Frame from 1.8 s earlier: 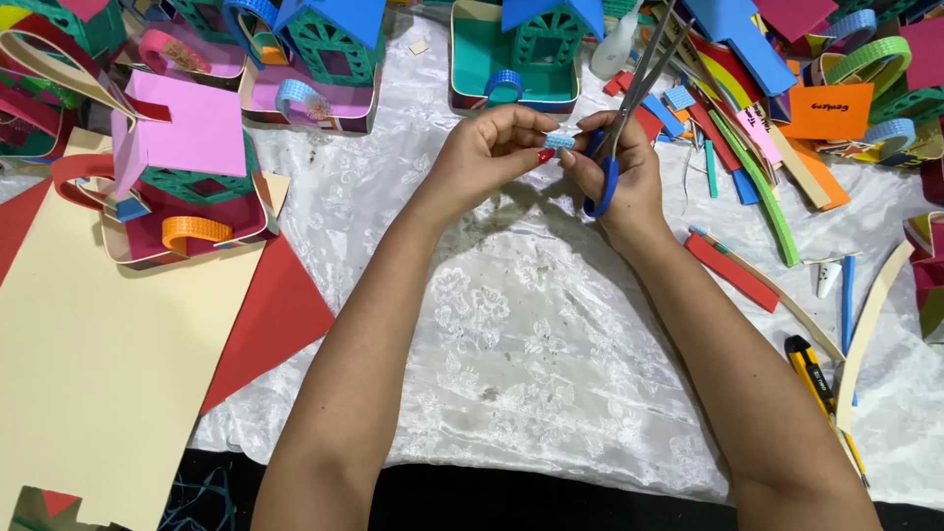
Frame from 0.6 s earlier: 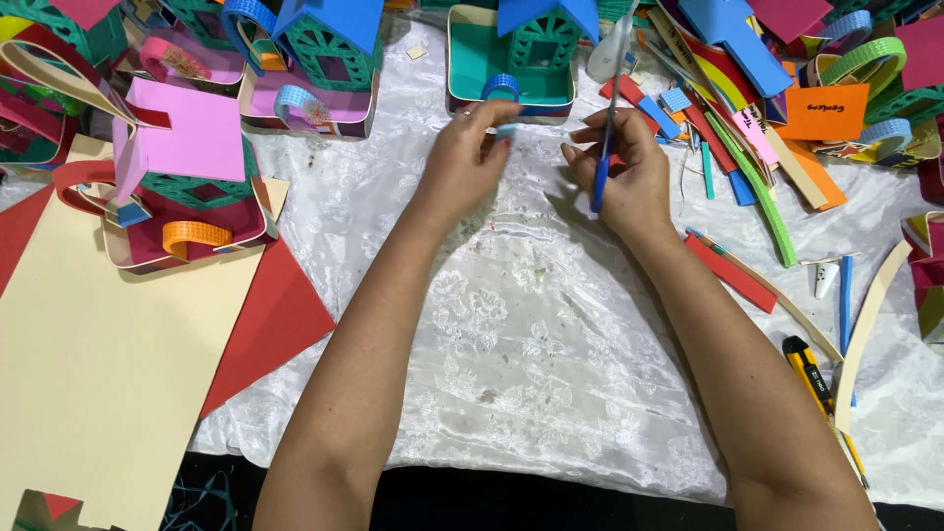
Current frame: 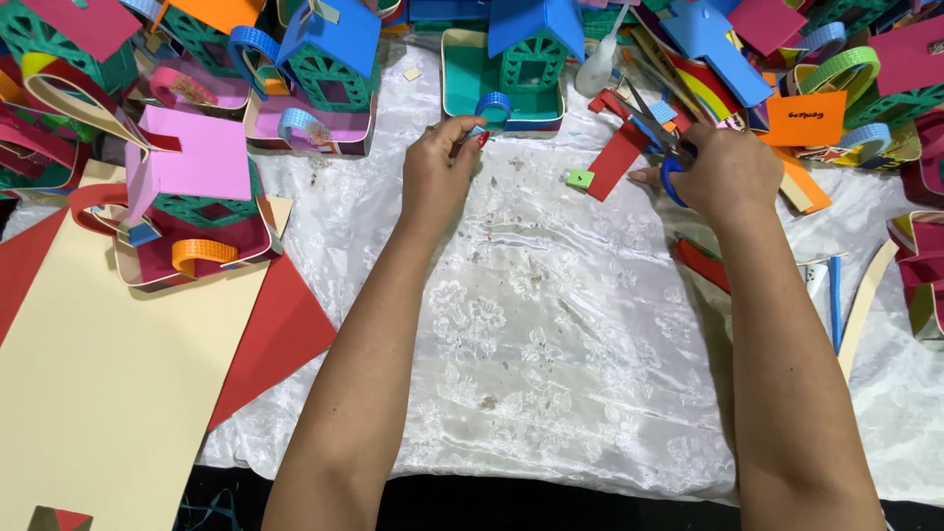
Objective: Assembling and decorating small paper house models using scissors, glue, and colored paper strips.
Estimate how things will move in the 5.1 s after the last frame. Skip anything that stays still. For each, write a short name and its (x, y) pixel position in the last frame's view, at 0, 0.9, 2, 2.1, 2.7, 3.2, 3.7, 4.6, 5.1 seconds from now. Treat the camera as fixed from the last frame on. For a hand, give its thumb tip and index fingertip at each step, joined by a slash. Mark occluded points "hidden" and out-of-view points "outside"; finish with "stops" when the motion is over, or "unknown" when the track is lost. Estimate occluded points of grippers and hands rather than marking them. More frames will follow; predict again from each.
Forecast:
blue-handled scissors: (662, 142) (683, 151) stops
small light blue textured piece: (476, 131) (446, 125) (454, 116) (464, 122) (521, 141) (534, 152) hidden hidden hidden
small green paper square: (580, 178) (580, 178) (580, 178) (580, 178) (580, 178) (555, 153) (536, 143) (533, 121) (521, 117)
left hand: (473, 140)/(487, 122) (448, 140)/(445, 117) (455, 133)/(454, 101) (464, 142)/(464, 98) (508, 159)/(514, 124) (518, 164)/(533, 133) (523, 148)/(530, 118) (518, 128)/(518, 101) (507, 123)/(504, 95)
right hand: (640, 167)/(689, 162) (544, 104)/(559, 95) (553, 90)/(569, 89) (558, 89)/(562, 96) (534, 148)/(528, 132) (566, 158)/(556, 139) (539, 141)/(543, 127) (545, 135)/(546, 110) (555, 114)/(548, 101)

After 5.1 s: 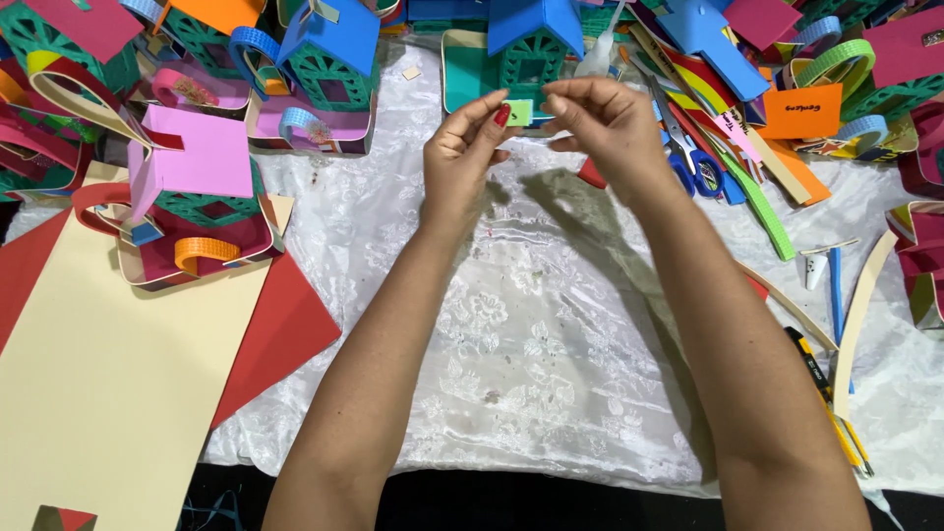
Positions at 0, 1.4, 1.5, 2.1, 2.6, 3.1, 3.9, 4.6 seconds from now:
blue-handled scissors: (683, 145) (683, 145) (683, 145) (679, 141) (688, 112) (556, 139) (535, 159) (535, 156)
small light blue textured piece: hidden (529, 133) (529, 139) (530, 142) (527, 140) (522, 115) (508, 100) (508, 99)
small green paper square: (518, 112) (538, 130) (541, 144) (585, 153) stops
left hand: (504, 118)/(501, 91) (542, 147)/(531, 105) (537, 151)/(535, 116) (519, 151)/(529, 123) (519, 146)/(530, 124) (521, 132)/(520, 96) (513, 114)/(503, 91) (512, 113)/(502, 92)
right hand: (551, 108)/(545, 95) (550, 137)/(547, 122) (549, 154)/(549, 140) (670, 179)/(710, 149) (671, 154)/(683, 124) (549, 194)/(540, 147) (533, 208)/(523, 176) (533, 204)/(525, 179)

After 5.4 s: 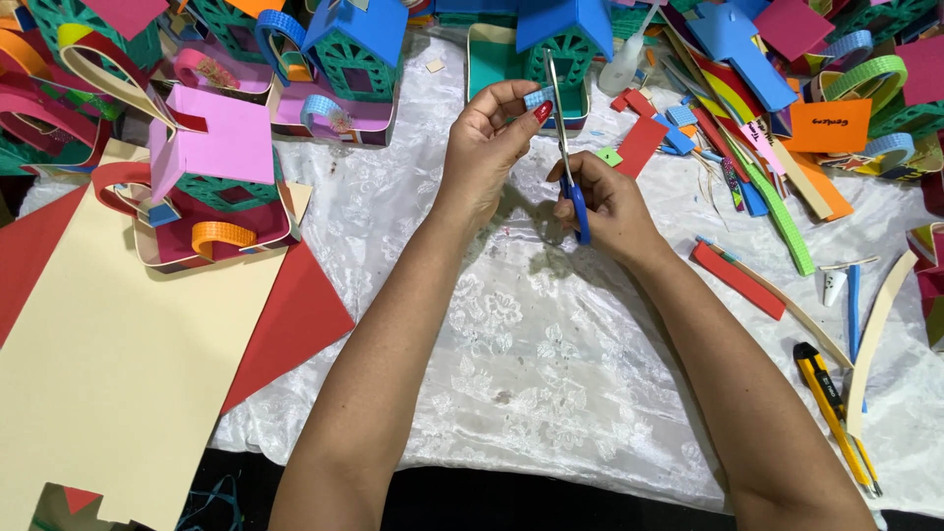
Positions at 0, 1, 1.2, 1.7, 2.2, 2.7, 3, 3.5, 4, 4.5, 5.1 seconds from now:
blue-handled scissors: (565, 153) (634, 134) (632, 144) (636, 156) (622, 163) (595, 157) (604, 155) (604, 155) (604, 155) (604, 155) (641, 169)
small light blue textured piece: (538, 99) (538, 115) (538, 121) (539, 131) (543, 137) (548, 141) (561, 147) (560, 143) (561, 145) (557, 153) (525, 135)
left hand: (541, 113)/(537, 90) (534, 127)/(537, 92) (535, 131)/(547, 98) (533, 151)/(530, 102) (527, 153)/(546, 129) (536, 162)/(548, 138) (544, 161)/(558, 119) (546, 159)/(558, 128) (548, 156)/(545, 123) (548, 158)/(542, 119) (529, 144)/(508, 118)
right hand: (550, 203)/(552, 182) (609, 160)/(626, 150) (607, 177)/(637, 156) (632, 195)/(637, 147) (647, 203)/(638, 149) (624, 192)/(603, 158) (569, 160)/(564, 134) (572, 155)/(570, 114) (564, 170)/(562, 126) (567, 171)/(569, 126) (635, 186)/(640, 146)

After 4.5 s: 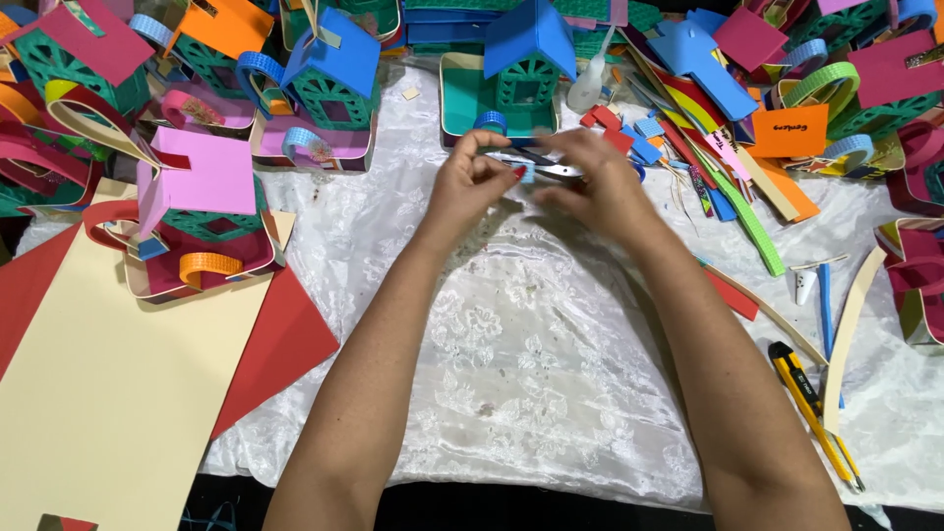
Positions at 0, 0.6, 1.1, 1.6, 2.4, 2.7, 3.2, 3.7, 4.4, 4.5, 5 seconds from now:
blue-handled scissors: (565, 173) (604, 184) (671, 152) (671, 170) (681, 184) (691, 184) (702, 184) stops
small light blue textured piece: (525, 173) (495, 157) (484, 171) (492, 168) (510, 173) (511, 174) (516, 177) (512, 176) (512, 176) (512, 176) (506, 169)
short wide red paper strip: (617, 143) (617, 143) (617, 143) (617, 143) (617, 143) (617, 143) (596, 154) (621, 151) stops
left hand: (517, 178)/(509, 142) (500, 165)/(479, 142) (498, 175)/(494, 169) (490, 186)/(514, 146) (507, 186)/(513, 148) (508, 188)/(513, 149) (513, 188)/(522, 155) (516, 186)/(527, 159) (516, 187)/(528, 161) (517, 188)/(529, 162) (508, 176)/(527, 160)
right hand: (535, 190)/(534, 147) (604, 200)/(606, 162) (666, 167)/(670, 146) (653, 204)/(675, 171) (654, 227)/(675, 164) (651, 228)/(679, 168) (580, 161)/(577, 136) (583, 144)/(591, 128) (646, 97)/(670, 76) (666, 102)/(678, 92) (760, 51)/(750, 41)

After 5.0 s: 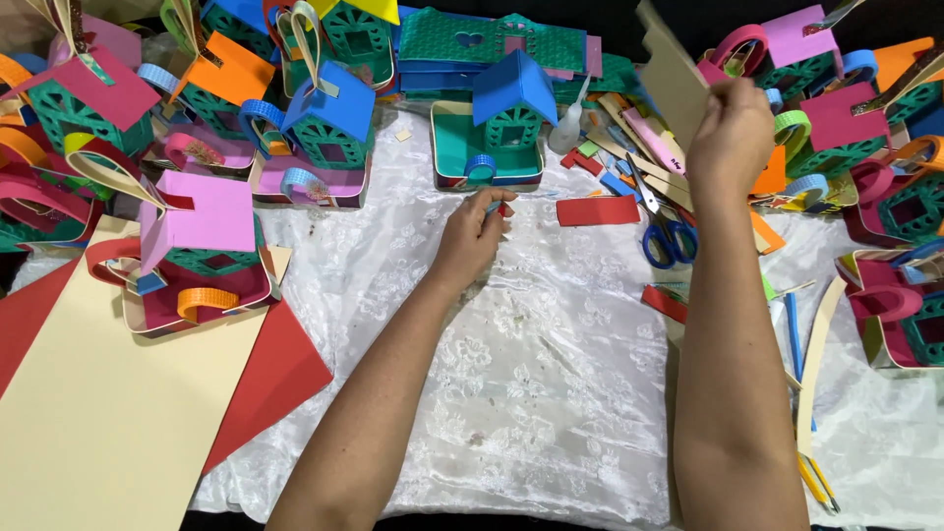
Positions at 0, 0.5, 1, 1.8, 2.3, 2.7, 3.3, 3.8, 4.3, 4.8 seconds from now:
small light blue textured piece: (494, 207) (480, 210) (466, 213) (474, 215) (468, 207) (463, 199) (462, 190) (493, 200) (505, 202) (504, 205)
notched cream paper sheet: (674, 81) (543, 216) (510, 232) (515, 231) (512, 219) (503, 202) (607, 114) (674, 147) stops
short cream paper strip: hidden hidden hidden (627, 188) (568, 222) (550, 234) (556, 244) (556, 244) (526, 179) (504, 187)
left hand: (497, 213)/(514, 199) (518, 208)/(511, 189) (493, 217)/(497, 197) (497, 221)/(504, 197) (493, 206)/(498, 187) (487, 192)/(488, 175) (453, 186)/(472, 169) (490, 207)/(494, 191) (502, 208)/(501, 191) (498, 211)/(497, 199)
right hand: (722, 102)/(713, 93) (578, 212)/(573, 183) (662, 175)/(673, 164) (632, 194)/(627, 182) (569, 222)/(560, 198) (551, 235)/(543, 216) (630, 158)/(627, 139) (564, 248)/(547, 215) (544, 170)/(546, 164) (515, 213)/(510, 194)

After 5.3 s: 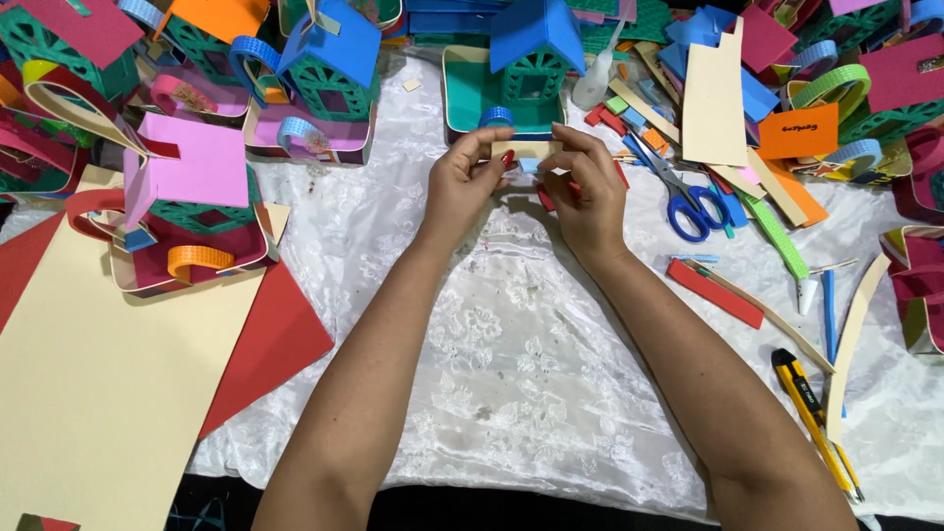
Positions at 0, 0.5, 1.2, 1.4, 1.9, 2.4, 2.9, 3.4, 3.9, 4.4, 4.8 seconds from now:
short cream paper strip: (527, 149) (523, 147) (522, 139) (520, 139) (538, 139) (541, 133) (528, 152) (533, 158) (537, 156) (535, 158) (519, 144)
left hand: (502, 159)/(509, 125) (515, 173)/(523, 134) (521, 166)/(515, 129) (521, 167)/(517, 128) (518, 164)/(521, 112) (525, 167)/(509, 109) (508, 168)/(519, 145) (516, 174)/(529, 150) (512, 175)/(533, 156) (534, 185)/(539, 148) (516, 174)/(525, 131)
right hand: (548, 167)/(543, 164) (556, 164)/(548, 162) (553, 167)/(560, 131) (548, 166)/(562, 130) (546, 167)/(554, 136) (553, 167)/(560, 124) (543, 167)/(553, 136) (542, 170)/(563, 138) (540, 170)/(567, 134) (537, 169)/(553, 139) (557, 164)/(546, 146)

